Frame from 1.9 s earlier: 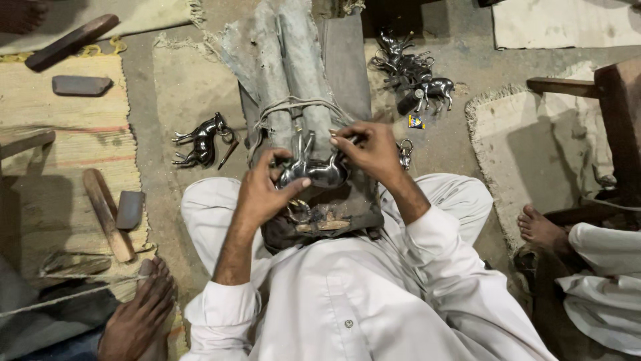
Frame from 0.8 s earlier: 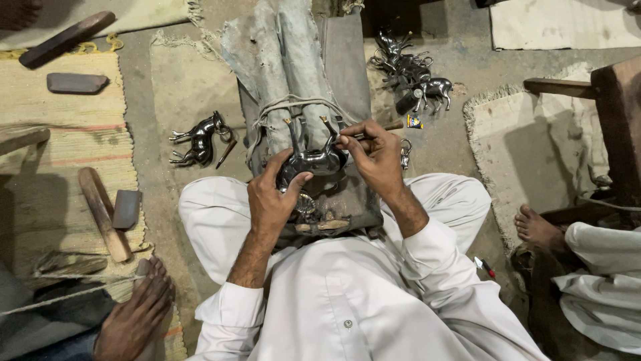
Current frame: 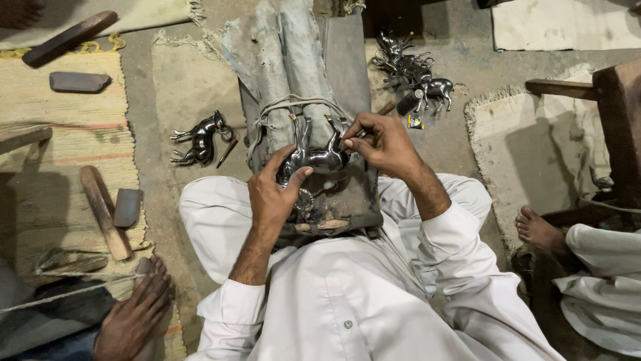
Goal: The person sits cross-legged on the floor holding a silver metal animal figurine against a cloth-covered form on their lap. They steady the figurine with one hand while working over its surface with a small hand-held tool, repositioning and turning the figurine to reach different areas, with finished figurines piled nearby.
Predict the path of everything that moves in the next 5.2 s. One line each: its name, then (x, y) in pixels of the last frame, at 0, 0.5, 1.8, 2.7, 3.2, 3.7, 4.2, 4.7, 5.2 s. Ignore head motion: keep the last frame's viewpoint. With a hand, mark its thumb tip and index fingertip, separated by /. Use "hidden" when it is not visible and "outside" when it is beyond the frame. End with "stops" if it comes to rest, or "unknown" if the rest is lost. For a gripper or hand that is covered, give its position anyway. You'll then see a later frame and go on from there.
small wooden-handled hand tool: (369, 124) (376, 133) (379, 139) (372, 129) (378, 138) (379, 139) (369, 150) (374, 147) (387, 153)
left hand: (311, 169)/(291, 148) (313, 168)/(292, 145) (312, 169)/(293, 147) (313, 168)/(294, 146) (314, 168)/(294, 146) (313, 166)/(294, 145) (304, 188)/(274, 155) (309, 211)/(288, 171) (303, 215)/(282, 159)
right hand: (348, 142)/(349, 139) (352, 145)/(351, 141) (361, 157)/(358, 154) (348, 144)/(346, 140) (354, 153)/(354, 150) (356, 159)/(353, 151) (338, 166)/(347, 137) (332, 170)/(348, 131) (356, 160)/(355, 153)

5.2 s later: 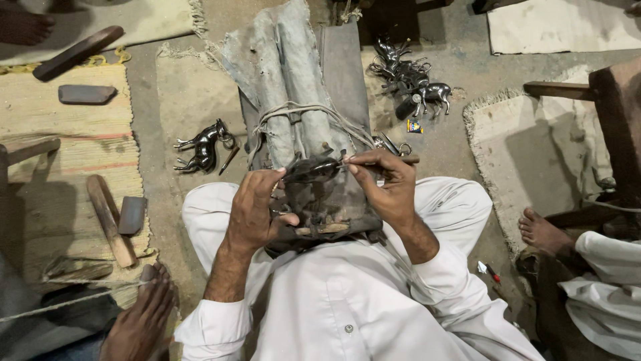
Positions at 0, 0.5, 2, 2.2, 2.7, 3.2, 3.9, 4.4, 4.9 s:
silver metal animal figurine: (311, 170) (310, 170) (309, 169) (307, 165) (305, 136) (314, 151) stops
small wooden-handled hand tool: (384, 160) (379, 154) (379, 160) (378, 151) (377, 125) (383, 139) stops
left hand: (303, 222)/(281, 169) (305, 224)/(283, 169) (303, 221)/(283, 167) (295, 211)/(279, 158) (274, 137)/(269, 116) (288, 140)/(286, 133) (288, 138)/(285, 131) (289, 133)/(285, 133) (290, 131)/(286, 132)
right hand: (353, 168)/(352, 161) (347, 161)/(346, 156) (352, 172)/(348, 169) (347, 164)/(345, 161) (344, 130)/(344, 126) (353, 143)/(352, 139) (351, 146)/(348, 141) (351, 148)/(349, 144) (354, 153)/(350, 150)

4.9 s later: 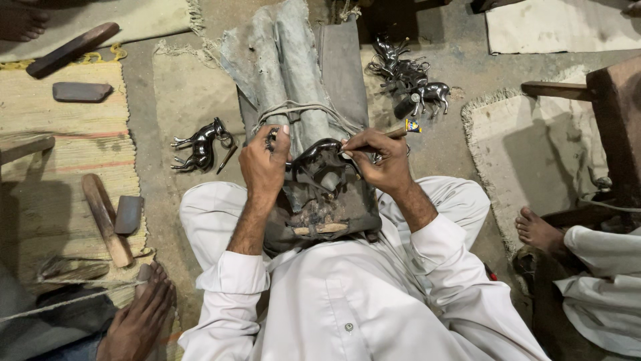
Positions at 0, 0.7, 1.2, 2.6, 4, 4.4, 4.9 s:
silver metal animal figurine: (311, 150) (312, 151) (312, 151) (309, 146) (313, 136) (316, 138) (318, 139)
small wooden-handled hand tool: (379, 140) (375, 141) (378, 134) (374, 138) (372, 123) (368, 110) (368, 107)
left hand: (288, 129)/(284, 131) (289, 127)/(285, 128) (288, 130)/(284, 128) (285, 119)/(281, 123) (305, 158)/(281, 153) (327, 190)/(288, 155) (325, 186)/(290, 157)
right hand: (351, 151)/(348, 148) (359, 159)/(351, 155) (349, 142)/(349, 137) (352, 154)/(346, 150) (343, 120)/(345, 112) (340, 107)/(341, 102) (342, 105)/(341, 102)

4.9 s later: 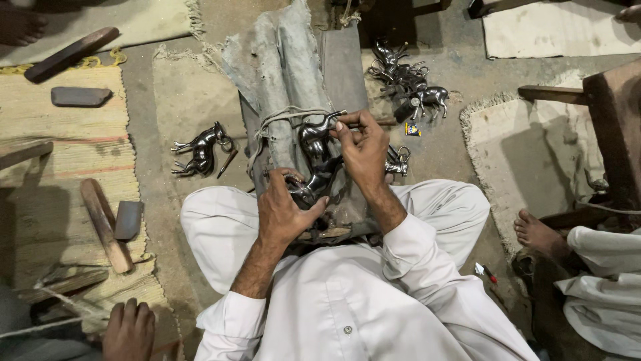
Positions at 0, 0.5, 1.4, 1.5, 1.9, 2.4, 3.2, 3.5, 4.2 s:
small wooden-handled hand tool: (365, 124) (361, 128) (363, 131) (363, 131) (363, 136) (360, 136) (358, 126) (362, 134) (372, 136)
right hand: (340, 122)/(339, 119) (337, 130)/(338, 130) (339, 140)/(340, 137) (339, 142)/(340, 138) (341, 150)/(344, 146) (346, 155)/(342, 150) (356, 156)/(347, 150) (345, 137)/(345, 131) (345, 133)/(344, 126)

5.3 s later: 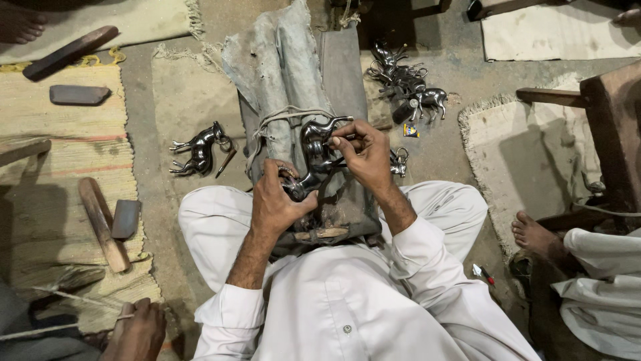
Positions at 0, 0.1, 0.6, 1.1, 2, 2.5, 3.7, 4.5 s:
small wooden-handled hand tool: (359, 136) (359, 137) (361, 141) (357, 140) (353, 157) (340, 174) (348, 173) (390, 156)
left hand: (315, 192)/(286, 168) (315, 192)/(286, 168) (315, 193)/(287, 169) (315, 193)/(286, 168) (315, 191)/(287, 168) (318, 189)/(290, 165) (319, 192)/(293, 162) (343, 204)/(323, 179)
right hand: (336, 138)/(336, 135) (337, 141)/(335, 137) (338, 149)/(337, 147) (338, 156)/(336, 151) (329, 174)/(326, 166) (314, 181)/(314, 174) (327, 185)/(324, 180) (366, 158)/(366, 156)

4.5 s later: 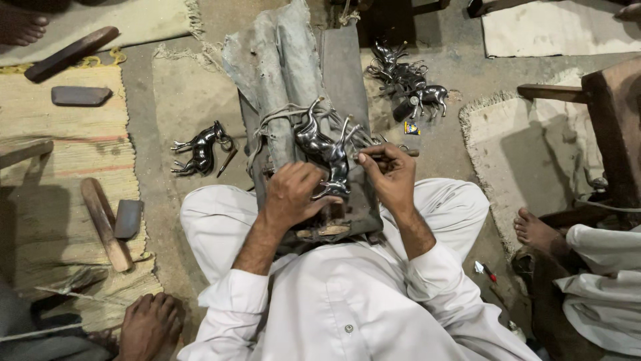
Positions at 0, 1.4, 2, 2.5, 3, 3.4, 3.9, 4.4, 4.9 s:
silver metal animal figurine: (322, 149) (324, 162) (324, 163) (327, 167) (332, 172) (335, 174) (337, 174) (339, 179) (345, 186)
small wooden-handled hand tool: (387, 153) (374, 142) (381, 156) (387, 176) (392, 173) (379, 157) (384, 161) (390, 176) (395, 195)
left hand: (340, 202)/(319, 177) (350, 204)/(328, 192) (350, 205)/(327, 195) (352, 208)/(330, 198) (357, 211)/(336, 202) (359, 212)/(339, 200) (361, 214)/(340, 202) (363, 216)/(343, 206) (370, 221)/(349, 211)
right hand: (362, 156)/(363, 154) (350, 154)/(352, 152) (356, 165)/(357, 162) (363, 177)/(365, 175) (366, 179)/(366, 177) (355, 164)/(356, 159) (362, 171)/(364, 169) (369, 184)/(370, 182) (374, 199)/(374, 197)

